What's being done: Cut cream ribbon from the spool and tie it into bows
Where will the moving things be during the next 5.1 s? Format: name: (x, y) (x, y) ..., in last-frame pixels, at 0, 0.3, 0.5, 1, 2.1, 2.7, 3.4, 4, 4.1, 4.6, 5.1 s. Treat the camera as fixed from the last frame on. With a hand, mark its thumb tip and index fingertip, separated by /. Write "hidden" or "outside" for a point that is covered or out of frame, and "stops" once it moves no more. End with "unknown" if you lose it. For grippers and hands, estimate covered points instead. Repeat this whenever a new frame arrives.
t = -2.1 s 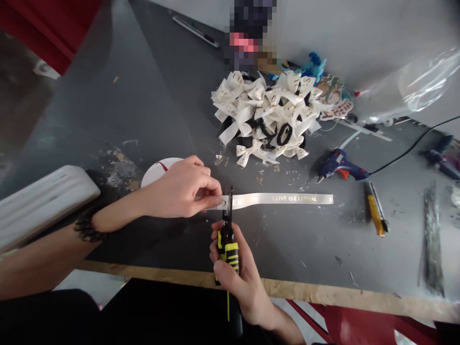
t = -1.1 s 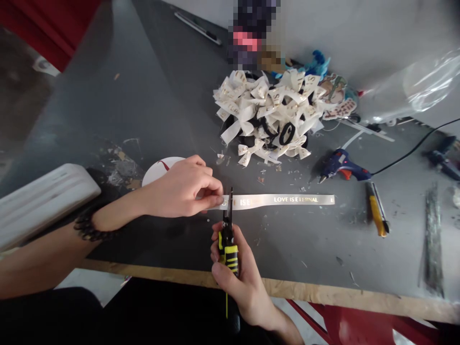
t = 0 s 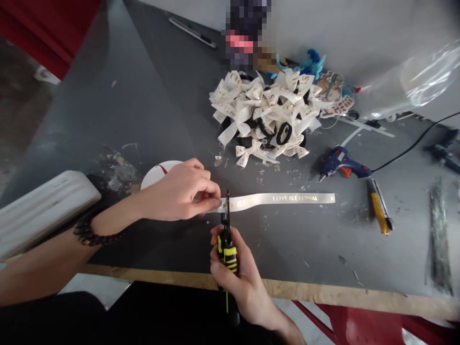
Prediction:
black and yellow snips: (227, 248) (226, 248) (228, 247) (227, 248) (226, 247) (226, 249) (338, 252) (352, 240) stops
cream printed ribbon strip: (275, 198) (276, 199) (279, 198) (279, 197) (279, 199) (279, 197) (275, 198) (265, 204) (250, 201) (242, 197) (249, 192)
left hand: (223, 204)/(209, 210) (222, 202)/(210, 210) (222, 203)/(208, 210) (223, 203)/(206, 211) (221, 209)/(208, 214) (217, 211)/(204, 215) (224, 182)/(229, 180) (231, 195)/(231, 191) (239, 199)/(233, 192) (237, 193)/(236, 194) (238, 191)/(244, 186)
right hand: (212, 261)/(212, 236) (212, 258)/(213, 236) (213, 259)/(213, 235) (212, 259)/(213, 235) (210, 258)/(212, 234) (211, 264)/(211, 236) (328, 252)/(327, 228) (313, 224)/(306, 210) (280, 213)/(273, 204) (250, 195)/(245, 200) (241, 242)/(246, 235)

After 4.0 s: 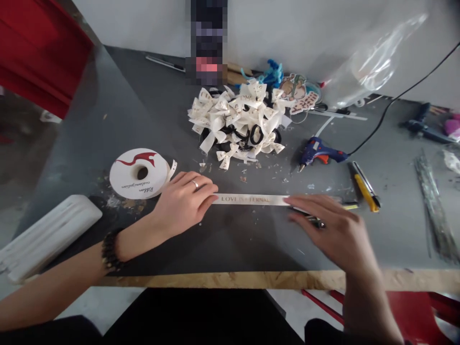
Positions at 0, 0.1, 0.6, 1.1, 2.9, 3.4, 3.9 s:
cream printed ribbon strip: (248, 200) (235, 200) (227, 197) (231, 191) (224, 194) stops
left hand: (216, 196)/(216, 193) (224, 199)/(219, 194) (221, 194)/(222, 195) (222, 192)/(227, 187) (175, 196)/(182, 199) unknown
right hand: (294, 212)/(285, 200) (262, 206)/(256, 199) (235, 194)/(232, 199) (227, 236)/(233, 230) (228, 210)/(244, 211) (231, 202)/(244, 203) (243, 185)/(240, 185)

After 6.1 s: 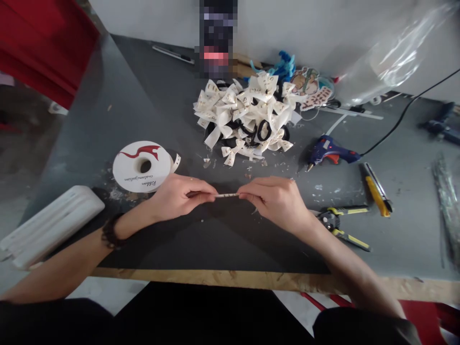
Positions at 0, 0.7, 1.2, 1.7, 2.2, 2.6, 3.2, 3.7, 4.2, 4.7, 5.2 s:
cream printed ribbon strip: (228, 196) (229, 209) (227, 212) (225, 204) (218, 206) (224, 203) (221, 199) (229, 206) (227, 202) (221, 208) (224, 209)
left hand: (213, 191)/(215, 192) (212, 218)/(210, 226) (198, 208)/(198, 222) (197, 202)/(190, 210) (197, 199)/(191, 201) (210, 202)/(210, 201) (199, 185)/(195, 186) (211, 203)/(208, 201) (214, 201)/(214, 200) (219, 205)/(214, 206) (221, 215)/(210, 200)
right hand: (247, 189)/(239, 194) (248, 203)/(253, 215) (260, 222)/(260, 228) (245, 220)/(246, 225) (236, 222)/(234, 226) (238, 201)/(234, 203) (242, 215)/(240, 216) (248, 211)/(250, 216) (248, 189)/(245, 194) (228, 199)/(230, 196) (221, 208)/(229, 206)

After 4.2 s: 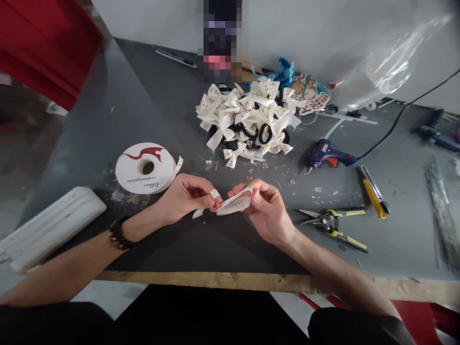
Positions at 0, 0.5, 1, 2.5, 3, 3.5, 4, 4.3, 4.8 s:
cream printed ribbon strip: (230, 204) (224, 210) (227, 211) (219, 214) (220, 208) (220, 210) (225, 215) stops
left hand: (217, 203)/(217, 202) (222, 207)/(217, 208) (224, 217)/(213, 202) (227, 218)/(221, 207) (225, 206)/(212, 204) (226, 212)/(214, 210) (222, 214)/(215, 216) (218, 217)/(213, 219) (217, 211)/(212, 220)
right hand: (252, 191)/(248, 196) (231, 201)/(232, 198) (224, 210)/(232, 208) (223, 208)/(223, 209) (218, 212)/(220, 202) (227, 202)/(224, 199) (229, 203)/(228, 207) (228, 204)/(228, 209) (225, 204)/(225, 209)

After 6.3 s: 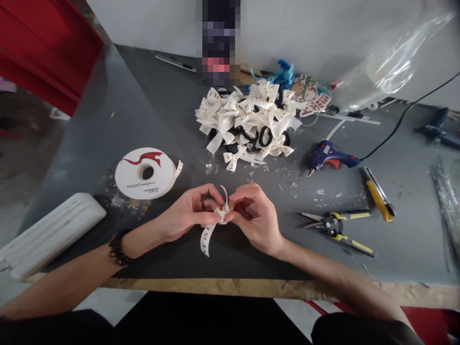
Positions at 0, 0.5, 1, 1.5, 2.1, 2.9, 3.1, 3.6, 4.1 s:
cream printed ribbon strip: (221, 213) (220, 206) (223, 205) (222, 204) (225, 206) (228, 198) (228, 194) (227, 205) (226, 206)
left hand: (225, 220)/(220, 208) (220, 208)/(203, 206) (222, 217)/(211, 213) (222, 214)/(211, 213) (223, 215)/(209, 216) (213, 204)/(210, 203) (211, 200)/(210, 198) (217, 207)/(225, 202) (221, 208)/(222, 205)
right hand: (225, 215)/(231, 202) (230, 212)/(221, 213) (231, 208)/(227, 209) (230, 207)/(228, 208) (232, 203)/(231, 206) (239, 198)/(239, 202) (243, 194)/(240, 196) (227, 208)/(230, 216) (230, 205)/(230, 206)

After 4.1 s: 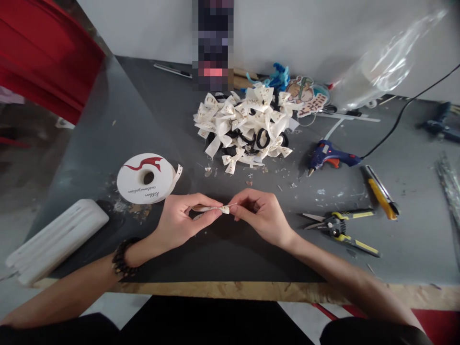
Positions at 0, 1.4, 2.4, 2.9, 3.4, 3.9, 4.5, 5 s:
cream printed ribbon strip: (225, 209) (218, 215) (223, 209) (221, 210) (226, 213) (229, 217) (217, 204) (217, 207)
left hand: (220, 211)/(221, 208) (220, 218)/(221, 213) (223, 213)/(225, 203) (224, 214)/(220, 208) (215, 209)/(217, 214) (214, 220)/(221, 230) (214, 200)/(205, 189) (217, 206)/(211, 188)
right hand: (229, 207)/(229, 208) (229, 218)/(226, 216) (233, 202)/(235, 210) (231, 203)/(231, 203) (232, 197)/(235, 205) (232, 195)/(236, 205) (226, 212)/(233, 208) (225, 211)/(224, 210)

